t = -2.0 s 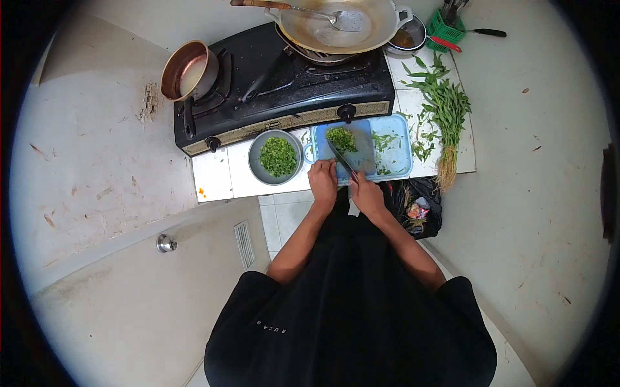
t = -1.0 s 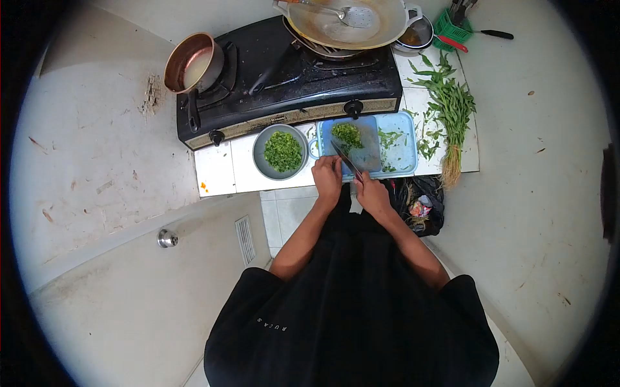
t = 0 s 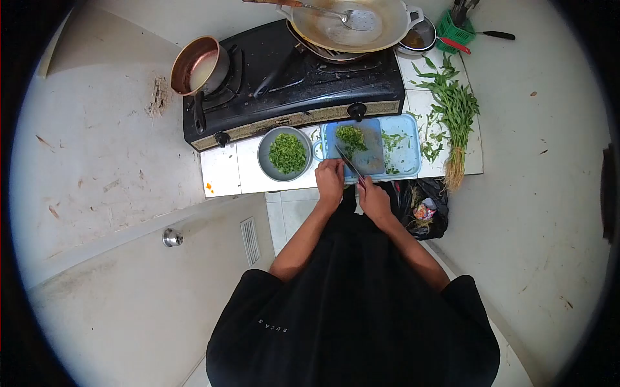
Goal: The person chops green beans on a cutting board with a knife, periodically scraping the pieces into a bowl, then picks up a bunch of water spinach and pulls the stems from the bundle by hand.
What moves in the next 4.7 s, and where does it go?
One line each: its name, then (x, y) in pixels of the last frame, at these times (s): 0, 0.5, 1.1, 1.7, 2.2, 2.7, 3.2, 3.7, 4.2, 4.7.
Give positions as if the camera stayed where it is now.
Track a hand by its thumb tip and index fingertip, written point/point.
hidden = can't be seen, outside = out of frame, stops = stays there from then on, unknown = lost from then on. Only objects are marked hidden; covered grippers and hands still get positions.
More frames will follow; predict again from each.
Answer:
red-handled kitchen knife: (353, 167) (351, 164) (347, 161) (345, 163) (351, 174) (349, 171) (350, 163) (385, 153) (383, 152) (378, 156)
left hand: (341, 162)/(340, 160) (340, 161)/(340, 160) (339, 163)/(340, 160) (340, 165)/(340, 163) (337, 166)/(337, 164) (336, 166)/(335, 163) (339, 162)/(340, 155) (354, 136)/(348, 122) (352, 133)/(354, 122) (349, 138)/(348, 125)
right hand: (360, 184)/(367, 180) (358, 180)/(365, 178) (353, 176)/(361, 174) (351, 177)/(358, 174) (357, 189)/(364, 186) (355, 187)/(363, 184) (358, 181)/(364, 178) (387, 163)/(392, 163) (385, 165)/(391, 164) (381, 172)/(388, 170)

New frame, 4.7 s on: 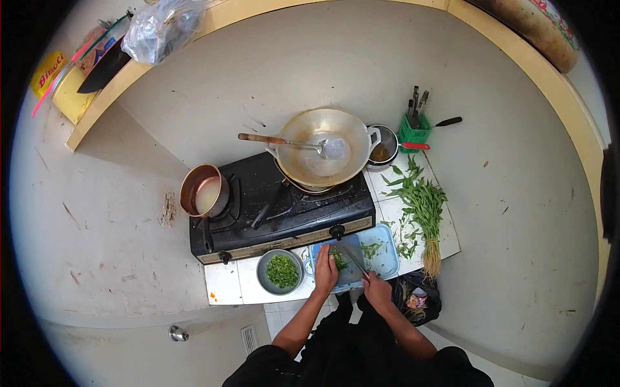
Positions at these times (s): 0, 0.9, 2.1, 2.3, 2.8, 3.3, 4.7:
pile of chopped green beans: (338, 259) hidden hidden hidden (334, 258) (289, 266) hidden
left hand: (332, 255)/(330, 244) (342, 263)/(343, 254) (349, 262)/(347, 250) (341, 262)/(346, 252) (328, 247)/(329, 239) (286, 257)/(288, 247) (292, 266)/(292, 258)

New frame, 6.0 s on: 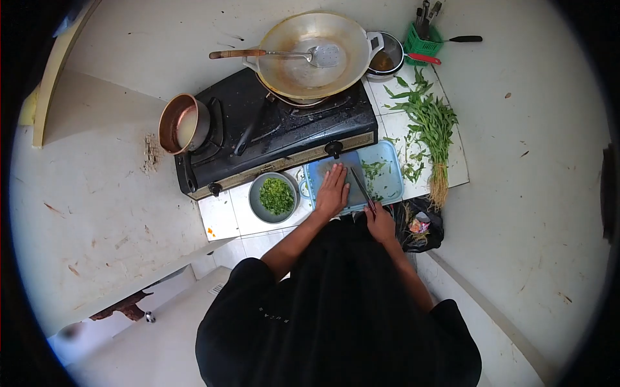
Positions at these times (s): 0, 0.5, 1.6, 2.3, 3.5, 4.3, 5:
red-handled kitchen knife: (363, 191) (365, 190) (357, 187) (358, 185) (387, 175) (389, 165) (419, 164)
bunch of water spinach: (435, 131) (435, 131) (435, 131) (435, 131) (435, 131) (436, 138) (440, 144)
left hand: (347, 183)/(344, 167) (331, 198)/(344, 185) (295, 174)/(298, 169) (265, 187)/(261, 187) (382, 185)/(377, 185) (386, 181)/(371, 179) (433, 166)/(432, 160)
right hand: (366, 206)/(374, 204) (366, 204)/(373, 203) (360, 202)/(368, 201) (360, 200)/(368, 198) (376, 194)/(380, 182) (429, 162)/(438, 160) (440, 170)/(431, 161)

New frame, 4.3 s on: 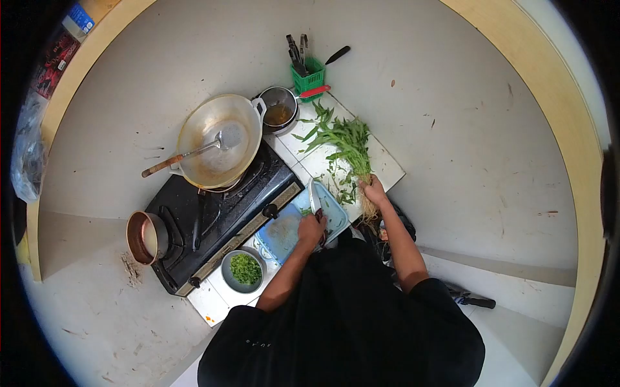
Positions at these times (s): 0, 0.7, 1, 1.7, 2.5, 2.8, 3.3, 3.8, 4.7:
bunch of water spinach: (355, 155) (352, 163) (358, 164) (363, 157) (364, 161) (359, 165) (362, 173) (363, 177) (367, 171)
left hand: (326, 216)/(314, 220) (352, 185)/(350, 181) (356, 185)/(355, 176) (366, 180)/(365, 172) (365, 187)/(364, 182) (358, 191)/(357, 188) (348, 178)/(348, 179) (349, 158)/(345, 168) (339, 128)/(337, 135)
right hand: (358, 179)/(367, 172) (361, 185)/(353, 180) (360, 186)/(363, 175) (360, 186)/(374, 164) (362, 192)/(366, 175) (359, 194)/(358, 183) (370, 194)/(364, 192) (373, 191)/(365, 196) (379, 188)/(369, 188)

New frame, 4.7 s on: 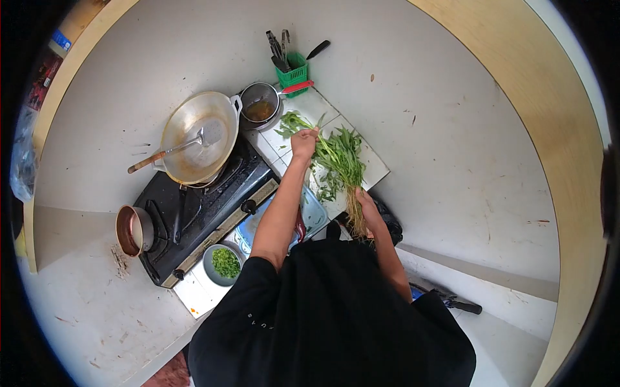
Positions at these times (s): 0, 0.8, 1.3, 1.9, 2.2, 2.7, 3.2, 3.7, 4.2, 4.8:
bunch of water spinach: (345, 168) (341, 158) (342, 160) (334, 164) (335, 164) (334, 158) (328, 160) stops
left hand: (317, 124)/(316, 131) (330, 151)/(328, 159) (333, 155)/(329, 158) (331, 163)/(327, 171) (329, 162)/(324, 169) (331, 160)/(322, 163) (330, 171)/(321, 172) (327, 170)/(319, 171) stops
right hand: (356, 186)/(349, 186) (356, 171)/(345, 177) (351, 176)/(348, 175) (340, 189)/(346, 185) (340, 192)/(344, 189) (345, 186)/(343, 182) (336, 185)/(337, 182) (329, 190)/(333, 186) (329, 195)/(332, 192) (341, 194)/(341, 189)

